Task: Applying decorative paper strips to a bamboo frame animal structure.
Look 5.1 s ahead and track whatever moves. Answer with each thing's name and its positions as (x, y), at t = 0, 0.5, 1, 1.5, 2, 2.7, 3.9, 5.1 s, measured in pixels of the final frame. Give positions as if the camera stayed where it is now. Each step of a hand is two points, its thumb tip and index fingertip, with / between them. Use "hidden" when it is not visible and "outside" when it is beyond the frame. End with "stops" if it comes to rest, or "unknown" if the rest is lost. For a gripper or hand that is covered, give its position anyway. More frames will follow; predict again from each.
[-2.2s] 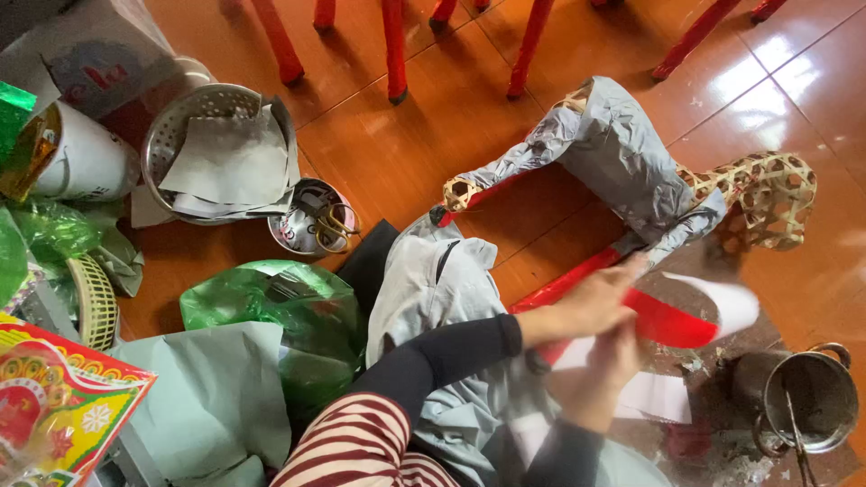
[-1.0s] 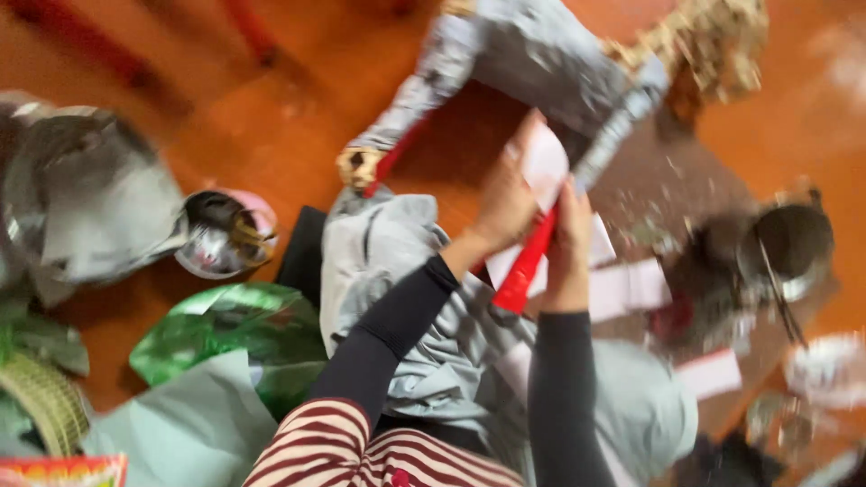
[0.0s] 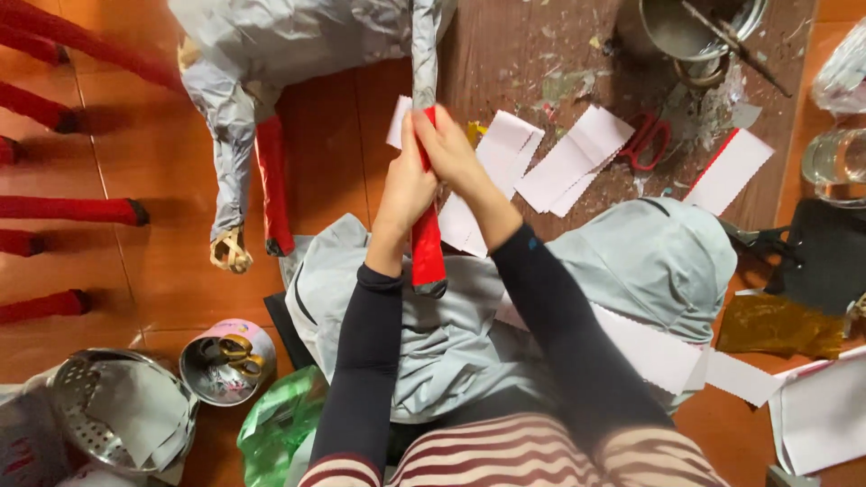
paper-covered bamboo horse frame: (318, 34) (318, 34) (306, 36) (304, 31) (305, 33) (307, 28) (305, 26) (328, 62)
red paper strip with white back: (413, 124) (391, 114) (424, 90) (415, 95) (412, 105) (406, 103) (426, 119) hidden
thin glue brush: (737, 47) (737, 47) (752, 70) (667, 64) (588, 130) (602, 89) (706, 84) (706, 84)
left hand: (439, 157)/(409, 110) (434, 137)/(354, 96) (419, 113)/(422, 88) (418, 103)/(415, 103) (393, 110)/(397, 80) (410, 131)/(400, 83) (437, 142)/(407, 104) (436, 243)/(440, 234)
right hand: (421, 105)/(419, 110) (422, 81)/(397, 92) (705, 49)/(702, 46) (649, 129)/(664, 124) (609, 127)/(583, 134) (620, 92)/(626, 65) (481, 130)/(486, 120) (411, 94)/(425, 58)

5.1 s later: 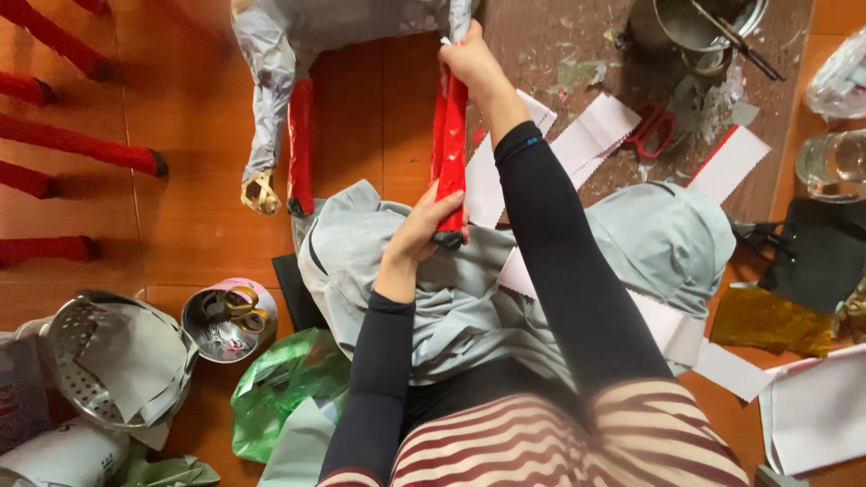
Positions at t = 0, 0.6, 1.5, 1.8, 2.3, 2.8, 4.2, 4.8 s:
paper-covered bamboo horse frame: (363, 16) (369, 79) (408, 111) (409, 29) (392, 38) stops
black paper sheet: hidden hidden hidden hidden hidden hidden (378, 299) (443, 203)
left hand: (459, 192)/(462, 186) (250, 184)/(247, 170) (423, 170)/(426, 157) (437, 179)/(432, 175) (377, 169)/(376, 157) (233, 286)/(234, 282) (359, 284)/(361, 274) (310, 286)/(347, 268)
right hand: (441, 54)/(456, 21) (447, 219)/(449, 190) (461, 164)/(458, 144) (456, 178)/(446, 152) (531, 189)/(525, 204) (528, 179)/(521, 189) (437, 274)/(420, 233) (459, 225)/(451, 210)

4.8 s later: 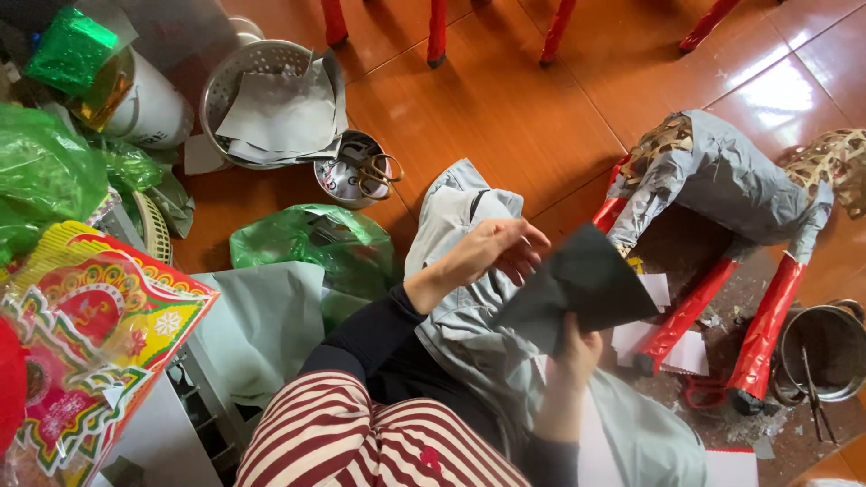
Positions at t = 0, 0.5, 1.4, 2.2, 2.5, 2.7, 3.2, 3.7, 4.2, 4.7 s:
paper-covered bamboo horse frame: (733, 179) (733, 179) (733, 179) (733, 179) (733, 179) (733, 179) (700, 211) (719, 224) (704, 222) (696, 214)
black paper sheet: (575, 291) (567, 344) (575, 298) (586, 283) (590, 287) (582, 282) (607, 263) (608, 276) (606, 304) (618, 306)
black paper sheet: hidden hidden (450, 215) (388, 250) stops
left hand: (522, 225)/(543, 244) (546, 309)/(551, 304) (408, 188)/(405, 179) (553, 291)/(532, 307) (569, 255)/(587, 268) (568, 257)/(588, 272) (597, 282)/(599, 266) (618, 277)/(610, 262) (629, 283)/(617, 246) (623, 284)/(618, 256)
right hand: (568, 313)/(572, 300) (565, 320)/(564, 306) (579, 322)/(577, 304) (585, 313)/(583, 304) (617, 342)/(661, 342) (601, 341)/(622, 303) (636, 277)/(641, 282) (630, 286)/(635, 287) (615, 286)/(613, 291) (571, 324)/(582, 307)

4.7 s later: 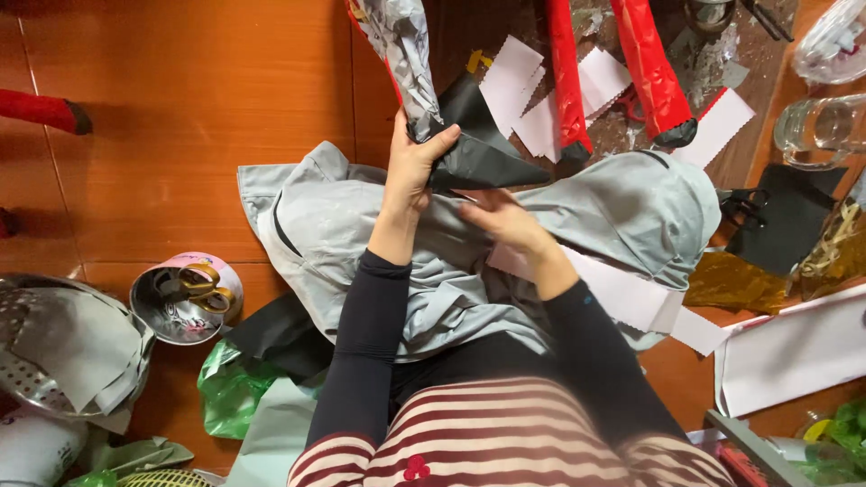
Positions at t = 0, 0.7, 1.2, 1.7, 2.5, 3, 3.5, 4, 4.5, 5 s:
paper-covered bamboo horse frame: (403, 34) (388, 46) (382, 37) (399, 51) outside outside outside outside outside outside
red paper strip with white back: (616, 287) (616, 287) (616, 287) (616, 287) (578, 248) (780, 70) (679, 45) (760, 97) (563, 137) (540, 130)
black paper sheet: (476, 146) (445, 148) (446, 164) (430, 143) (420, 160) (415, 157) (421, 162) (425, 156) (418, 128) (427, 145)
left hand: (455, 130)/(425, 91) (420, 112)/(443, 90) (423, 120)/(451, 107) (439, 112)/(426, 109) (429, 129)/(426, 123) (421, 126)/(417, 125) (432, 135)/(425, 126) (436, 129)/(428, 123) (418, 103)/(425, 94) (401, 91)/(423, 95)
right hand: (462, 207)/(455, 174) (431, 95)/(444, 53) (387, 97)/(407, 13) (507, 201)/(537, 188) (569, 235)/(560, 190) (779, 45)/(789, 51) outside outside (434, 145)/(420, 110) (424, 144)/(406, 109)

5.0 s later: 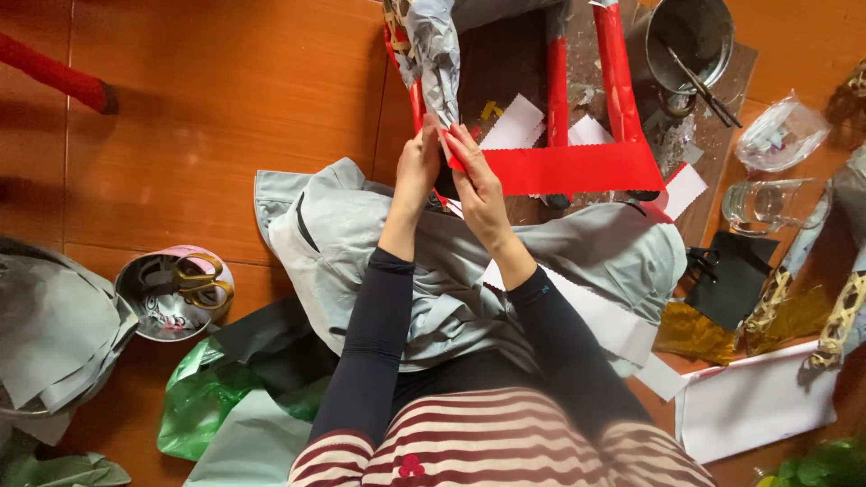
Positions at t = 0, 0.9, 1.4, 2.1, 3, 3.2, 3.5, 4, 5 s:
paper-covered bamboo horse frame: (476, 16) (487, 29) (465, 41) (470, 41) (471, 42) (473, 43) (472, 36) (523, 38) (505, 39)
red paper strip with white back: (562, 169) (588, 185) (569, 163) (570, 150) (577, 149) (575, 148) (580, 147) (439, 146) (507, 138)
black paper sheet: (444, 176) (445, 194) (463, 193) (458, 194) (464, 200) (466, 201) (468, 203) (467, 215) (455, 214)
left hand: (432, 125)/(446, 134) (440, 156)/(434, 159) (428, 160)/(436, 160) (431, 170)/(436, 148) (472, 166)/(462, 152) (443, 155)/(451, 150) (448, 158)/(448, 144) (404, 128)/(353, 97) (476, 171)/(455, 141)
right hand: (454, 169)/(446, 136) (458, 190)/(452, 153) (510, 169)/(504, 162) (501, 162)/(499, 152) (469, 173)/(488, 139) (457, 157)/(484, 126) (446, 157)/(440, 156) (460, 166)/(461, 144) (558, 161)/(542, 163)

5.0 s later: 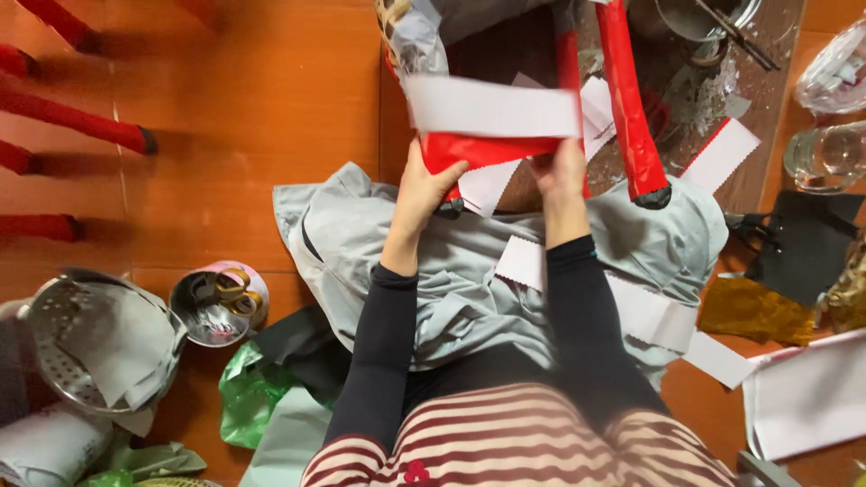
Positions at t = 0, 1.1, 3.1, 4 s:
paper-covered bamboo horse frame: (474, 19) outside outside outside
red paper strip with white back: (494, 122) (343, 99) (510, 58) (441, 111)
left hand: (463, 161)/(441, 133) (353, 86)/(279, 60) (472, 108)/(438, 44) (445, 130)/(433, 119)
right hand: (564, 134)/(546, 140) (428, 140)/(455, 101) (488, 97)/(479, 78) (501, 106)/(513, 112)

